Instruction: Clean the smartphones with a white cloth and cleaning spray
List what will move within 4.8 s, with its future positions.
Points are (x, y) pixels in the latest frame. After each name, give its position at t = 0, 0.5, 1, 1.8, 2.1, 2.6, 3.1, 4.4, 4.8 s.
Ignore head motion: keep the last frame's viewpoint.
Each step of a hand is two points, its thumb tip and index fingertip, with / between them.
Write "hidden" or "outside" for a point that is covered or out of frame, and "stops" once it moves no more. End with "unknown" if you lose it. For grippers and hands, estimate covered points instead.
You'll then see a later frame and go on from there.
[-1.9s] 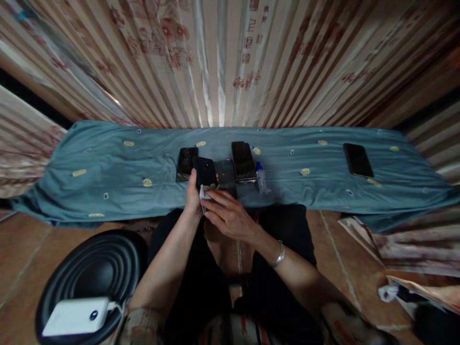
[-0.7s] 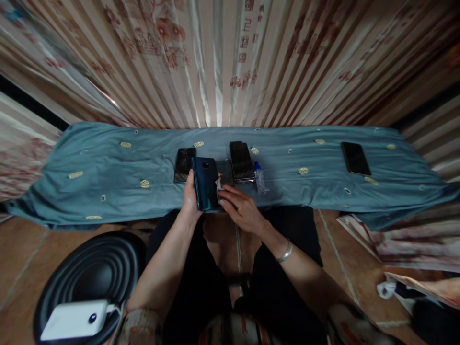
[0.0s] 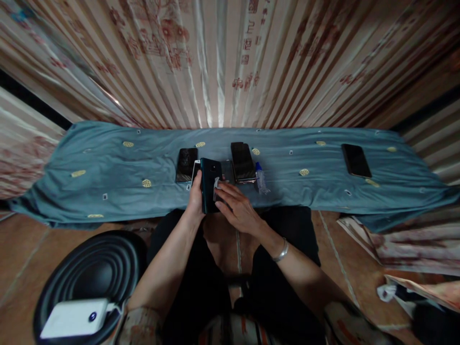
dark teal smartphone: (211, 185) (217, 186) (213, 185) (216, 182) (213, 180) (204, 180) (201, 180) (215, 187) (222, 191)
white cloth: (216, 185) (221, 181) (216, 182) (212, 178) (209, 180) (201, 197) (204, 199) (222, 179) (230, 173)
left hand: (201, 169)/(219, 174) (209, 171)/(220, 174) (205, 170)/(220, 173) (207, 171)/(219, 174) (204, 172)/(218, 176) (191, 169)/(211, 168) (183, 169)/(207, 167) (205, 172)/(218, 172) (215, 175)/(224, 176)
right hand: (216, 203)/(211, 190) (219, 199)/(215, 181) (214, 203)/(209, 186) (211, 200)/(204, 182) (208, 202)/(201, 186) (204, 217)/(196, 205) (208, 215)/(200, 207) (221, 194)/(217, 180) (228, 186)/(226, 173)

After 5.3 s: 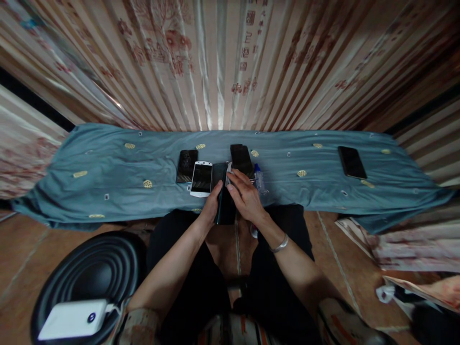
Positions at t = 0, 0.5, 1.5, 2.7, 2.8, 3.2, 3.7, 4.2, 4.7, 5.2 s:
dark teal smartphone: (225, 195) (221, 193) (224, 181) (218, 186) (219, 186) (226, 193) (226, 199) (224, 193) (225, 194) (223, 197)
white cloth: (229, 172) (223, 176) (239, 191) (226, 172) (226, 172) (229, 171) (224, 172) (230, 174) (229, 175) (222, 173)
left hand: (222, 180)/(228, 179) (218, 177)/(223, 178) (209, 175)/(212, 172) (212, 178)/(217, 179) (213, 178)/(218, 179) (222, 184)/(224, 191) (226, 185)/(227, 194) (220, 181)/(222, 192) (220, 181)/(222, 191) (217, 180)/(225, 188)
right hand: (229, 187)/(224, 173) (216, 199)/(218, 176) (231, 179)/(230, 172) (229, 183)/(224, 168) (227, 184)/(223, 168) (228, 183)/(224, 166) (223, 186)/(215, 173) (235, 181)/(227, 166) (235, 182)/(227, 167) (231, 186)/(217, 174)

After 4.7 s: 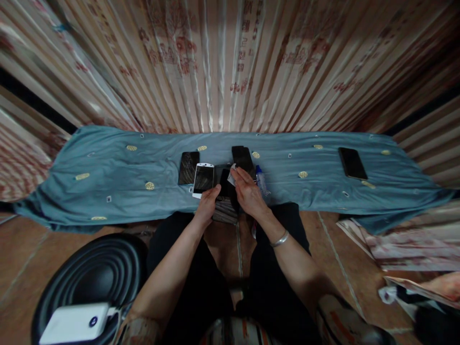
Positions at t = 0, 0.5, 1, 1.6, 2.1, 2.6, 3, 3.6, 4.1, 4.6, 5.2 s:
dark teal smartphone: (227, 196) (226, 199) (218, 198) (222, 200) (225, 198) (221, 193) (216, 189) (209, 185) (204, 183) (203, 182) (201, 182)
white cloth: (231, 176) (224, 175) (217, 180) (221, 181) (225, 178) (229, 176) (225, 183) (218, 192) (216, 197) (216, 193) (209, 196)
left hand: (222, 183)/(224, 193) (219, 182)/(227, 190) (206, 174)/(224, 177) (210, 175)/(225, 179) (218, 180)/(227, 187) (211, 178)/(218, 178) (203, 174)/(214, 175) (193, 171)/(205, 172) (187, 170)/(201, 167) (185, 170)/(202, 166) (185, 173)/(202, 167)
right hand: (237, 184)/(229, 168) (233, 188)/(219, 176) (224, 196)/(208, 190) (226, 194)/(212, 184) (231, 187)/(221, 173) (234, 185)/(227, 170) (228, 190)/(222, 176) (220, 201)/(216, 186) (222, 205)/(214, 190) (221, 200)/(213, 190) (213, 202)/(206, 192)

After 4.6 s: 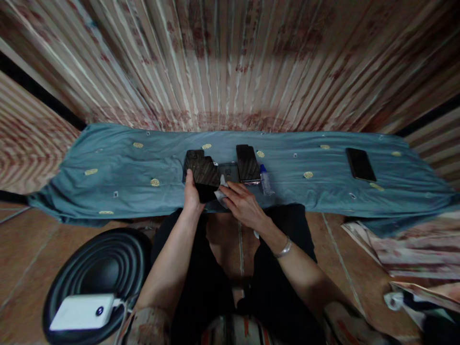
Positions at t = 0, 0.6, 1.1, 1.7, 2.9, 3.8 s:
dark teal smartphone: (207, 179) (205, 180) (213, 180) (217, 185) (232, 200) (230, 190)
white cloth: (220, 191) (213, 194) (210, 194) (236, 184) (249, 227) (243, 212)
left hand: (190, 167)/(206, 164) (189, 171)/(207, 165) (196, 171)/(214, 168) (201, 172)/(217, 168) (216, 190)/(232, 191) (219, 199)/(227, 199)
right hand: (224, 198)/(217, 188) (217, 200)/(210, 190) (212, 203)/(205, 193) (238, 185)/(231, 182) (241, 206)/(241, 214) (235, 191)/(238, 202)

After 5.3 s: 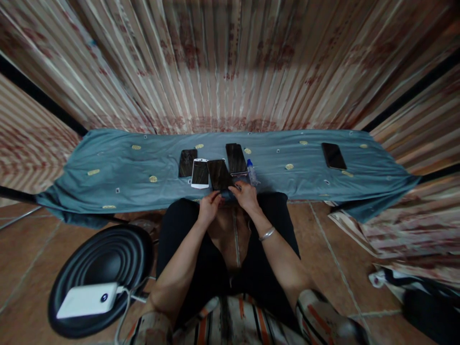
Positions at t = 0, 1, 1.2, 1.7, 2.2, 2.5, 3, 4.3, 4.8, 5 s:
white cloth: (236, 194) (238, 195) (238, 197) (239, 199) (238, 202) (237, 202) (235, 200) (224, 191) (220, 194) (219, 195)
left hand: (221, 195)/(223, 192) (219, 184)/(214, 186) (224, 184)/(216, 190) (221, 186)/(216, 190) (222, 189)/(217, 193) (221, 186)/(216, 191) (219, 192)/(213, 182) (224, 190)/(222, 186) (217, 190)/(216, 187) (212, 191)/(212, 188)
right hand: (230, 187)/(233, 186) (232, 184)/(231, 186) (233, 185)/(232, 188) (230, 182)/(231, 194) (228, 186)/(231, 195) (228, 185)/(229, 195) (230, 190)/(230, 195) (225, 187)/(220, 179) (218, 190)/(218, 182) (221, 191)/(221, 187)

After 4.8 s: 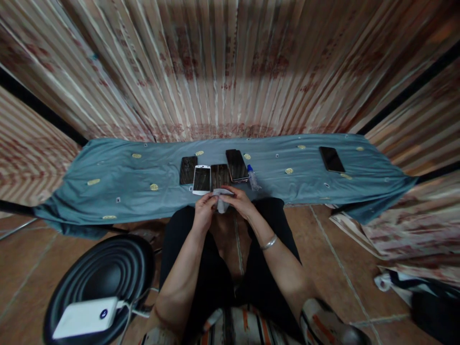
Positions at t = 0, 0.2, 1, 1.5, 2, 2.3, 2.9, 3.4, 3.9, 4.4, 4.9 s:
left hand: (219, 197)/(218, 194) (215, 197)/(214, 194) (217, 196)/(218, 195) (219, 197)/(220, 197) (211, 193)/(212, 194) (211, 194)/(213, 194) (212, 192)/(212, 193) (217, 198)/(222, 196) (209, 196)/(212, 193) (219, 199)/(218, 193) (214, 198)/(214, 199)
right hand: (220, 196)/(220, 188) (223, 198)/(223, 193) (225, 198)/(224, 202) (225, 200)/(225, 197) (223, 196)/(222, 194) (226, 196)/(226, 195) (231, 193)/(226, 189) (219, 197)/(213, 198) (224, 190)/(219, 192) (223, 196)/(216, 197) (225, 192)/(225, 203)

